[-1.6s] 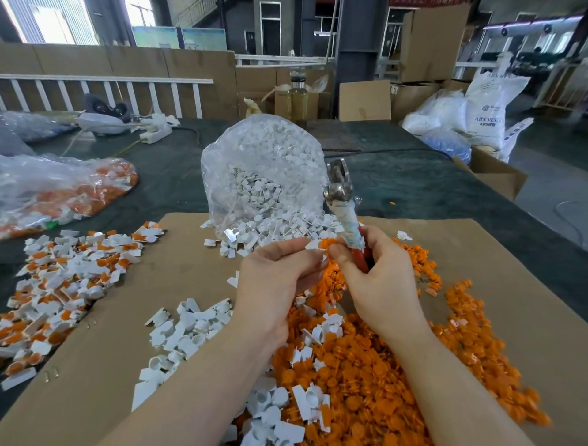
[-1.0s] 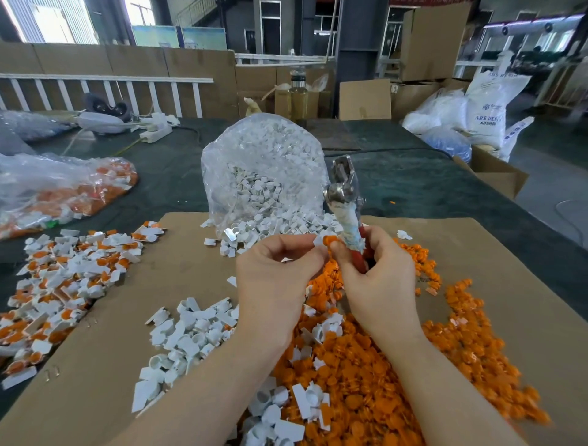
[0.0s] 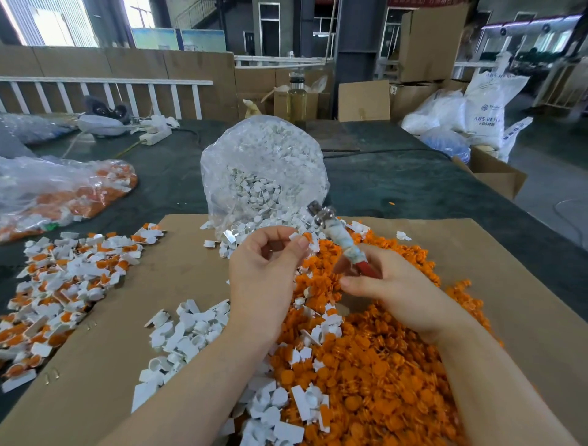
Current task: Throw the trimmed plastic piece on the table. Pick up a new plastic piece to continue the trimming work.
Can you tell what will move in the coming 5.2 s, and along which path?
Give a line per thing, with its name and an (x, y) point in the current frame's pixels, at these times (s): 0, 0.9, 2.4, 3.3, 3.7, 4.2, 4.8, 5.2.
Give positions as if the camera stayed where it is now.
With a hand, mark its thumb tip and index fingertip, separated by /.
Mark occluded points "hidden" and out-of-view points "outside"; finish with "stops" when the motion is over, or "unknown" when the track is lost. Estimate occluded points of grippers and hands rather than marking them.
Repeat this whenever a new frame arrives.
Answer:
pliers with taped red handles: (341, 238) (328, 256) (326, 256) (354, 212) (355, 213) (356, 215) (336, 218) (340, 246)
white plastic piece: hidden hidden hidden (314, 246) (318, 246) (324, 243) (304, 243) (293, 232)
small orange cap: hidden hidden hidden (330, 244) (329, 243) (332, 242) (313, 243) (302, 232)
left hand: (303, 236)/(297, 231) (292, 236)/(290, 233) (241, 276)/(239, 285) (320, 252)/(318, 252) (327, 251)/(324, 251) (330, 252)/(324, 252) (312, 237)/(306, 244) (295, 231)/(294, 234)
right hand: (340, 285)/(332, 274) (336, 294)/(331, 293) (332, 277)/(335, 271) (331, 242)/(338, 242) (331, 241)/(340, 241) (330, 242)/(338, 243) (323, 252)/(319, 245) (337, 290)/(333, 277)

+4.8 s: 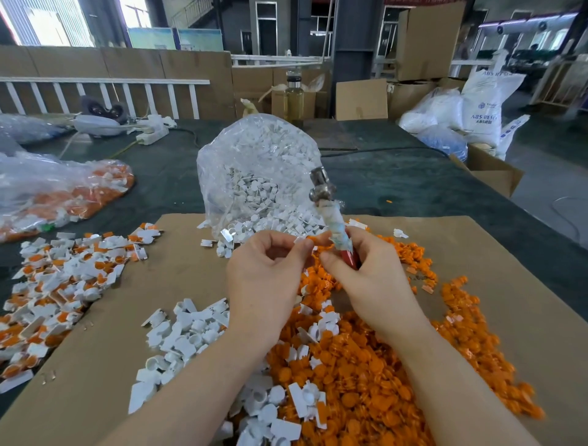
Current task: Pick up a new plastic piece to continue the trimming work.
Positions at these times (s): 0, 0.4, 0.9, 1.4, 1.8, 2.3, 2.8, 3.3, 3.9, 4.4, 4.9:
pliers with taped red handles: (333, 215) (338, 244) (329, 252) (346, 237) (341, 256) (311, 277) (332, 245) (341, 232) (339, 231) (357, 214) (351, 218)
white plastic piece: (301, 241) (290, 230) (288, 228) hidden hidden hidden hidden hidden hidden hidden hidden
small orange cap: (311, 240) (299, 230) (297, 227) hidden hidden hidden hidden hidden hidden hidden hidden
white plastic piece: hidden hidden hidden hidden hidden hidden hidden hidden hidden (288, 243) (304, 243)
left hand: (309, 235)/(303, 242) (292, 229)/(292, 231) (290, 229)/(289, 232) (207, 226)/(214, 227) (106, 259)/(121, 245) (268, 268)/(274, 257) (277, 273)/(277, 263) (281, 265)/(281, 261) (305, 281)/(294, 270) (290, 253)/(299, 239) (312, 246)/(305, 245)
right hand: (320, 250)/(316, 242) (334, 287)/(330, 274) (335, 293)/(326, 291) (345, 267)/(349, 271) (345, 279)/(353, 283) (314, 298)/(324, 289) (335, 269)/(336, 266) (337, 259)/(334, 257) (331, 257)/(336, 260) (337, 244)/(339, 244) (329, 245)/(333, 245)

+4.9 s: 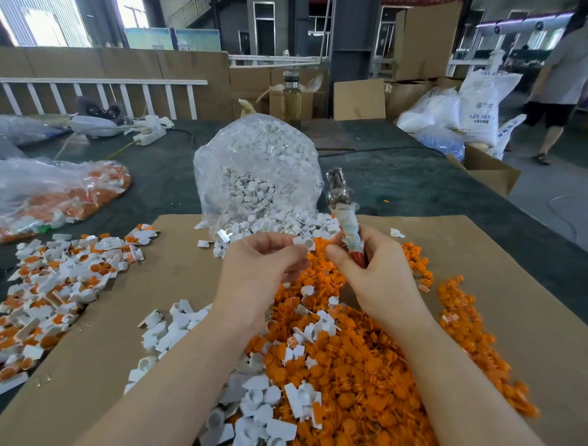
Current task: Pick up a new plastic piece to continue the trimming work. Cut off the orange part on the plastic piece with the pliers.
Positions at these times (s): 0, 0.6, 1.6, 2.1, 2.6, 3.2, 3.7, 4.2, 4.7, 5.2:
pliers with taped red handles: (346, 217) (344, 218) (333, 253) (327, 255) (355, 236) (327, 262) (321, 267) (340, 242) (343, 222) (339, 220)
white plastic piece: (300, 242) (314, 244) (293, 236) (288, 233) (156, 242) hidden hidden hidden hidden hidden
small orange cap: hidden (324, 242) (300, 236) (296, 233) (162, 241) hidden hidden hidden hidden hidden
left hand: (308, 245)/(302, 244) (322, 250)/(317, 251) (297, 234)/(294, 238) (291, 234)/(292, 237) (160, 237)/(170, 235) (256, 236)/(260, 232) (313, 292)/(311, 278) (312, 296)/(326, 286) (301, 242)/(307, 242) (309, 247)/(296, 245)
right hand: (325, 244)/(329, 243) (321, 242)/(329, 241) (327, 291)/(325, 281) (338, 292)/(328, 295) (347, 259)/(352, 267) (328, 283)/(339, 285) (325, 285)/(331, 281) (332, 273)/(342, 270) (331, 252)/(334, 245) (323, 252)/(327, 232)

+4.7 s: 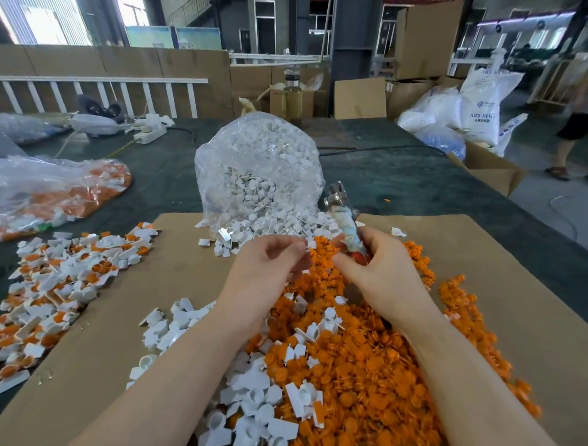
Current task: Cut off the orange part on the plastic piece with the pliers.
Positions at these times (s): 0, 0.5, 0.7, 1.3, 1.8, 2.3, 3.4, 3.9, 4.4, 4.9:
pliers with taped red handles: (344, 221) (340, 219) (337, 221) (333, 222) (335, 220) (328, 252) (347, 242) (326, 267) (323, 273) (322, 265)
white plastic piece: (310, 245) (306, 244) (304, 245) (316, 258) (305, 246) (287, 233) hidden hidden hidden hidden
left hand: (302, 241)/(308, 241) (310, 246)/(296, 244) (313, 246)/(305, 238) (321, 256)/(325, 250) (314, 247)/(308, 242) (295, 235)/(290, 228) (125, 251)/(137, 242) (236, 237)/(239, 230) (267, 266)/(269, 261) (265, 254)/(263, 236)
right hand: (332, 251)/(335, 244) (324, 251)/(328, 231) (325, 252)/(331, 232) (322, 255)/(330, 231) (324, 249)/(327, 232) (325, 281)/(320, 269) (349, 263)/(360, 270) (335, 287)/(338, 281) (326, 292)/(336, 283) (332, 285)/(335, 289)

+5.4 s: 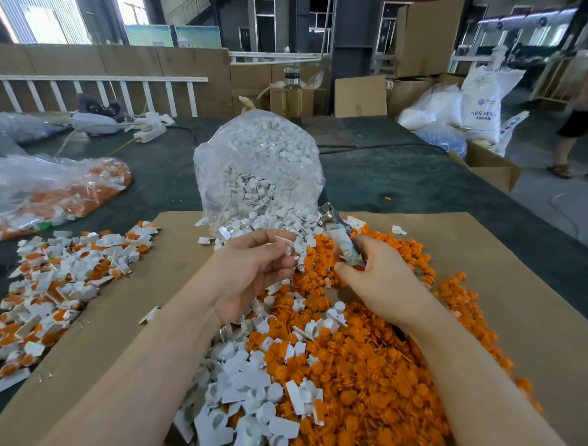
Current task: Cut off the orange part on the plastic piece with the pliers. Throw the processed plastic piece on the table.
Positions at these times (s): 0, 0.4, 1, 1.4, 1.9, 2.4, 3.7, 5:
pliers with taped red handles: (340, 235) (336, 236) (335, 228) (337, 227) (339, 225) (341, 224) (338, 254) (337, 264)
white plastic piece: (286, 242) (298, 250) (311, 260) (315, 259) (309, 248) (315, 244) (297, 234) hidden
small orange cap: hidden hidden (316, 253) (319, 247) (321, 243) (324, 243) (307, 234) hidden
left hand: (286, 246)/(296, 242) (298, 249)/(301, 251) (315, 265)/(313, 255) (320, 260)/(322, 251) (321, 255)/(314, 251) (323, 252)/(319, 251) (306, 238)/(303, 237) (210, 221)/(215, 224)
right hand: (332, 259)/(330, 253) (320, 263)/(326, 246) (317, 254)/(320, 246) (320, 248)/(329, 243) (322, 245)/(334, 247) (324, 246)/(335, 247) (333, 281)/(331, 280) (350, 276)/(346, 274)

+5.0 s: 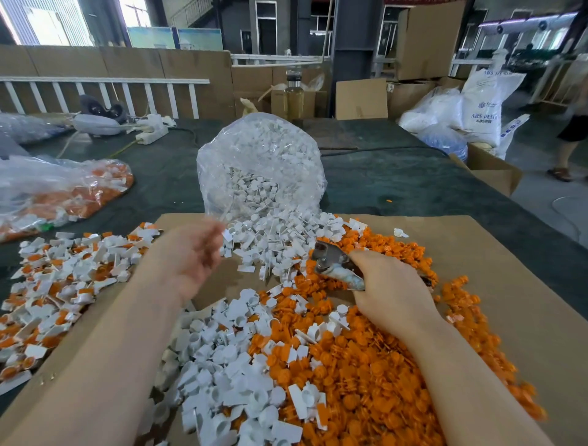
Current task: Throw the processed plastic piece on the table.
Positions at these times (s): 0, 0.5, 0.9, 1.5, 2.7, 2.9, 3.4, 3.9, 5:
pliers with taped red handles: (339, 267) (333, 269) (358, 222) (352, 226) (349, 238) (344, 250) (343, 230) (341, 230) (333, 256)
white plastic piece: hidden hidden (308, 252) (322, 255) (299, 240) (298, 238) (310, 245) (312, 247) (296, 236)
small orange cap: hidden hidden hidden (325, 241) (309, 239) (308, 238) (320, 245) (321, 245) (306, 235)
left hand: (212, 223)/(217, 226) (269, 265)/(266, 267) (309, 251)/(302, 252) (325, 252)/(323, 253) (306, 240)/(302, 242) (305, 238)/(302, 241) (315, 246)/(308, 249) (319, 247)/(314, 253) (304, 238)/(303, 240)
right hand: (352, 279)/(348, 276) (339, 283)/(341, 277) (332, 244)/(336, 239) (326, 243)/(332, 240) (333, 263)/(334, 265) (327, 276)/(330, 275) (321, 250)/(329, 253) (320, 248)/(331, 257) (321, 274)/(332, 283)

